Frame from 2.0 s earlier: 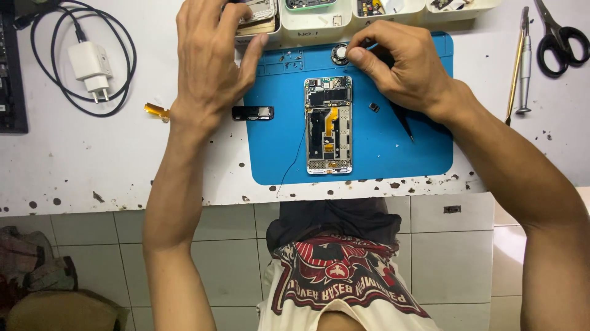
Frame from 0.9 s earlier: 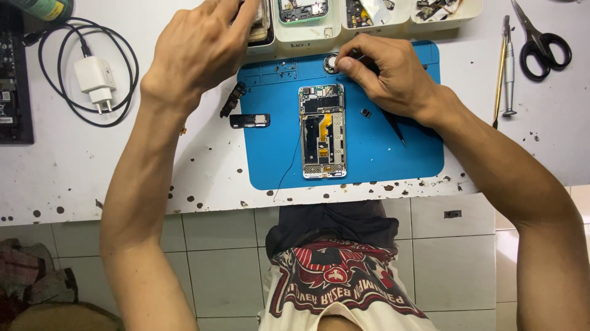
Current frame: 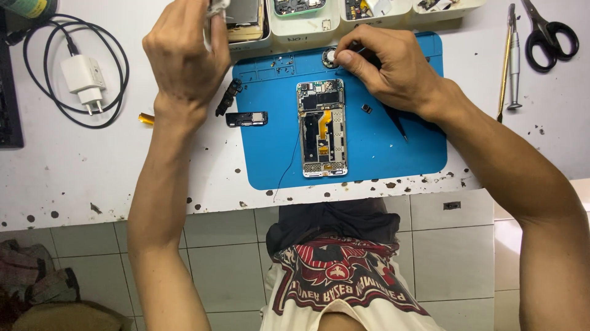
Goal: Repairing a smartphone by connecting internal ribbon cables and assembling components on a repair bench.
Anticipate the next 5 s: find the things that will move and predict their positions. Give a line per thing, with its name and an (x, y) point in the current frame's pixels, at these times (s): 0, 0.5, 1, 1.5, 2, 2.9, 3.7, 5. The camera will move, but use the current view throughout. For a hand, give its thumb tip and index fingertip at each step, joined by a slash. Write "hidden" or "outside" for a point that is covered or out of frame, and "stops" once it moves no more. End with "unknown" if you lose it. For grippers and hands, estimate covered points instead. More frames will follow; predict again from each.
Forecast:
silver spare phone frame: (217, 13) (244, 13) (234, 22) stops
thin black precision screwdriver: (361, 51) (363, 50) (362, 49) (358, 47) (353, 50) (347, 58) (345, 59) (365, 56)
left hand: (215, 10)/outside (241, 28)/(235, 9) (269, 47)/(259, 42) (298, 87)/(277, 86) (294, 82)/(279, 85) (287, 87)/(275, 85) (304, 124)/(291, 114) (303, 120)/(288, 112)
right hand: (340, 58)/(337, 52) (339, 57)/(337, 51) (341, 55)/(339, 51) (342, 55)/(339, 51) (349, 45)/(349, 48) (350, 53)/(341, 52) (353, 57)/(342, 53) (352, 61)/(353, 57)

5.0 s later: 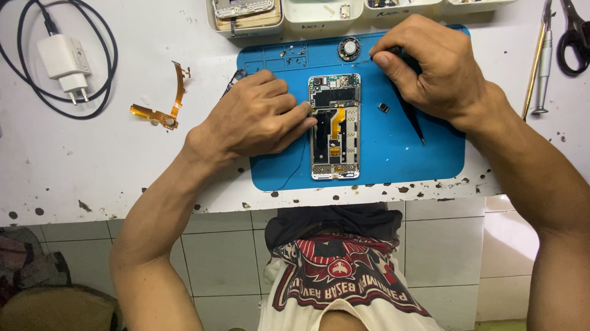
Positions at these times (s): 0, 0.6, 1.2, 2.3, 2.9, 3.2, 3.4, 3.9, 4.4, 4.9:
thin black precision screwdriver: (391, 52) (386, 60) (368, 62) (364, 72) (364, 72) (363, 71) (363, 71) (357, 67) (380, 49) (367, 60)
left hand: (317, 121)/(300, 111) (318, 120)/(296, 113) (316, 117)/(293, 113) (300, 88)/(296, 82) (299, 89)/(299, 81) (300, 91)/(304, 80) (302, 92)/(308, 79) (301, 94)/(310, 79) (307, 111)/(316, 96) (314, 182)/(312, 166)
right hand: (376, 57)/(376, 52) (373, 64)/(372, 56) (373, 60)/(366, 51) (349, 77)/(343, 67) (349, 76)/(344, 67) (349, 75)/(344, 67) (349, 76)/(344, 68) (358, 66)/(353, 58) (391, 39)/(383, 37) (376, 52)/(367, 49)

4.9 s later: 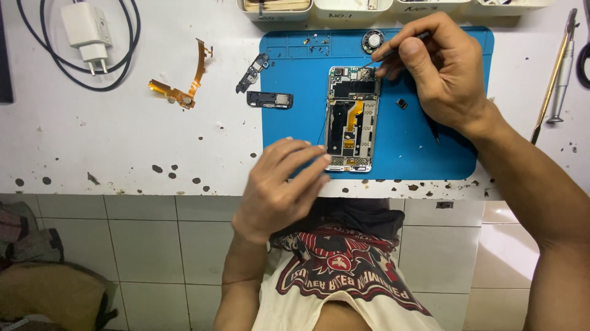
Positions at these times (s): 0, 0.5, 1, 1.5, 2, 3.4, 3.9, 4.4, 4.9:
thin black precision screwdriver: (393, 52) (396, 51) (402, 49) (409, 48) hidden hidden hidden hidden hidden
metal motherboard cover with camera ring: (253, 73) (253, 73) (255, 72) (276, 80) (343, 112) (352, 73) stops
black rectangular loudspeaker module: (270, 100) (271, 101) (279, 112) stops
left hand: (327, 171)/(327, 155) (258, 103)/(260, 86) (253, 92)/(251, 69) (265, 77)/(274, 74) (338, 95)/(351, 111) (327, 75)/(330, 60) (328, 73)/(331, 61) (329, 76)/(332, 61) (331, 77)/(332, 60)
right hand: (404, 44)/(393, 42) (407, 44)/(397, 40) (413, 40)/(402, 37) (423, 39)/(408, 38) (371, 108)/(374, 67) (372, 81)/(377, 61) stops

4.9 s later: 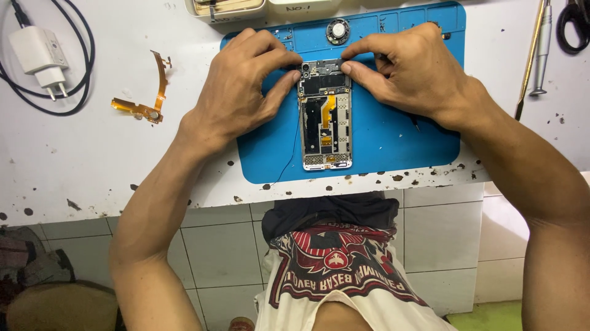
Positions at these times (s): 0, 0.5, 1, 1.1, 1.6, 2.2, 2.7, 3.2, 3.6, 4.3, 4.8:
thin black precision screwdriver: hidden hidden hidden hidden (379, 42) (359, 38) (322, 44) (320, 45) (319, 44) (314, 53) (314, 58)
metal motherboard cover with camera ring: (322, 68) (322, 68) (323, 70) (323, 71) (306, 75) (281, 98) stops
left hand: (299, 74)/(297, 56) (299, 74)/(298, 58) (298, 74)/(299, 64) (299, 76)/(300, 66) (278, 67)/(288, 61) (259, 80)/(270, 80) (259, 74)/(268, 72) (264, 74)/(270, 68) stops
right hand: (346, 69)/(347, 53) (346, 71)/(347, 54) (348, 73)/(349, 59) (347, 73)/(349, 61) (369, 59)/(348, 47) (360, 38)/(351, 29) (315, 56)/(313, 49) (313, 56)/(311, 48) (314, 56)/(312, 47) (305, 62)/(294, 33) (301, 69)/(297, 48)

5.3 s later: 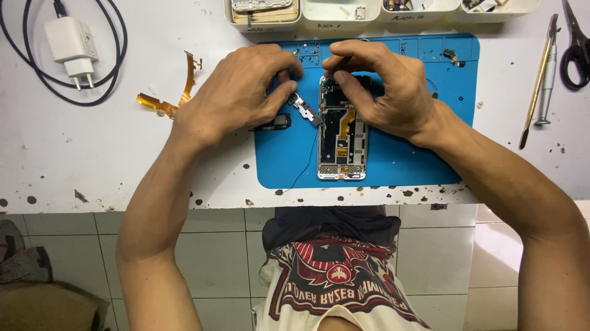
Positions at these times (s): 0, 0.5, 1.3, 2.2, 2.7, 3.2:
thin black precision screwdriver: (343, 66) (356, 55) (437, 12) stops
metal motherboard cover with camera ring: (305, 109) (305, 111) (313, 111) (347, 82) stops
left hand: (292, 84)/(298, 79) (288, 111)/(305, 92) (300, 115)/(312, 95) (333, 85)/(334, 70) (341, 86)/(342, 72) (344, 86)/(345, 74)
right hand: (337, 74)/(336, 47) (353, 62)/(358, 31) (443, 13)/outside stops

